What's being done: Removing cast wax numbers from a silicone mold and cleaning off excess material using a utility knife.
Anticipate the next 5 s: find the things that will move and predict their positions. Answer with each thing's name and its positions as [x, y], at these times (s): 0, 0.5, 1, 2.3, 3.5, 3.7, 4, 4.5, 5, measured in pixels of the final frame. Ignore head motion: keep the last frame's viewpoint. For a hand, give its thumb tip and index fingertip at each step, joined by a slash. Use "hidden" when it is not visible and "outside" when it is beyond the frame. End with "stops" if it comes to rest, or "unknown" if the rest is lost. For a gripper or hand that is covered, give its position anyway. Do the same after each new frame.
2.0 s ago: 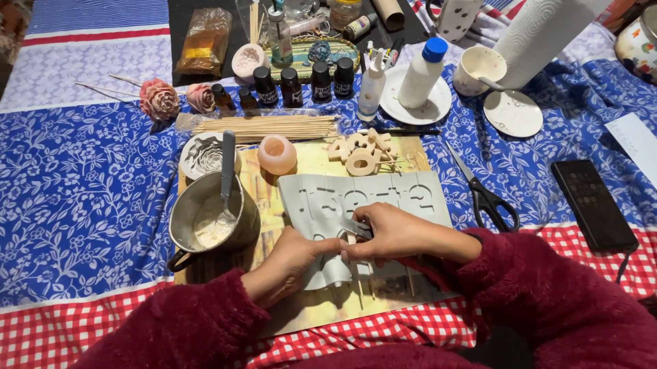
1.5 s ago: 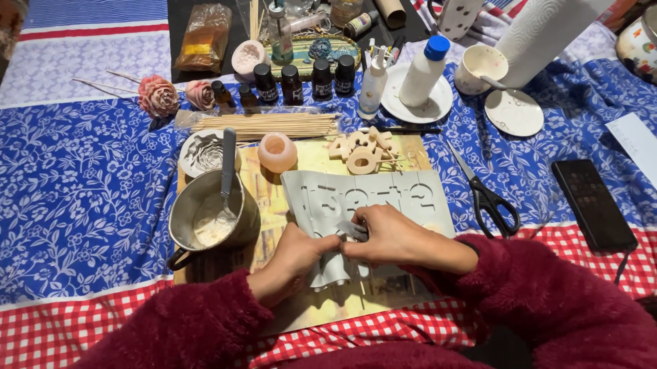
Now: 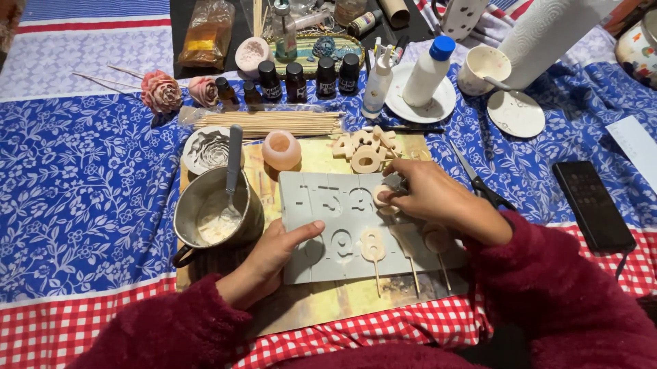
gray silicone number mold: [368, 228] [368, 222] [370, 222] [365, 225] [365, 226] [365, 225] [340, 240] [365, 224] [367, 220]
gray utility knife: [395, 181] [357, 203] [355, 194] [313, 210] [345, 213] [283, 196] [222, 186] [352, 220] [358, 224]
left hand: [319, 225]/[329, 222] [318, 232]/[329, 218] [321, 236]/[328, 219] [314, 246]/[323, 220] [324, 253]/[326, 224] [323, 253]/[327, 230] [322, 257]/[321, 224] [325, 250]/[331, 228] [322, 244]/[328, 222]
right hand: [381, 202]/[388, 180] [347, 218]/[341, 202] [351, 213]/[352, 204] [321, 225]/[308, 210] [333, 227]/[347, 225] [282, 213]/[278, 197] [230, 199]/[232, 187] [348, 235]/[357, 226] [351, 239]/[361, 230]

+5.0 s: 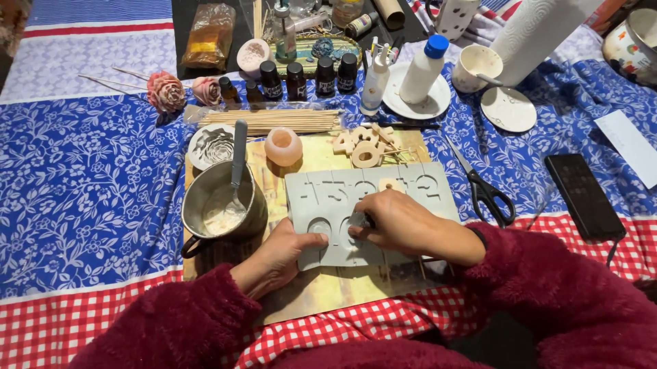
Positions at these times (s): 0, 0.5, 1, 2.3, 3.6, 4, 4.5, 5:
gray utility knife: [361, 219] [356, 228] [329, 199] [372, 243] [361, 230] [363, 228] [371, 219] [347, 201]
left hand: [326, 239]/[332, 219] [324, 238]/[329, 218] [322, 237]/[326, 216] [348, 257]/[347, 225] [342, 258]/[342, 225] [340, 258]/[344, 228] [339, 256]/[341, 224] [330, 248]/[328, 216]
right hand: [355, 234]/[364, 225] [359, 237]/[358, 222] [342, 212]/[330, 194] [370, 265]/[362, 245] [356, 250]/[354, 243] [357, 252]/[355, 244] [362, 240]/[361, 236] [334, 231]/[337, 228]

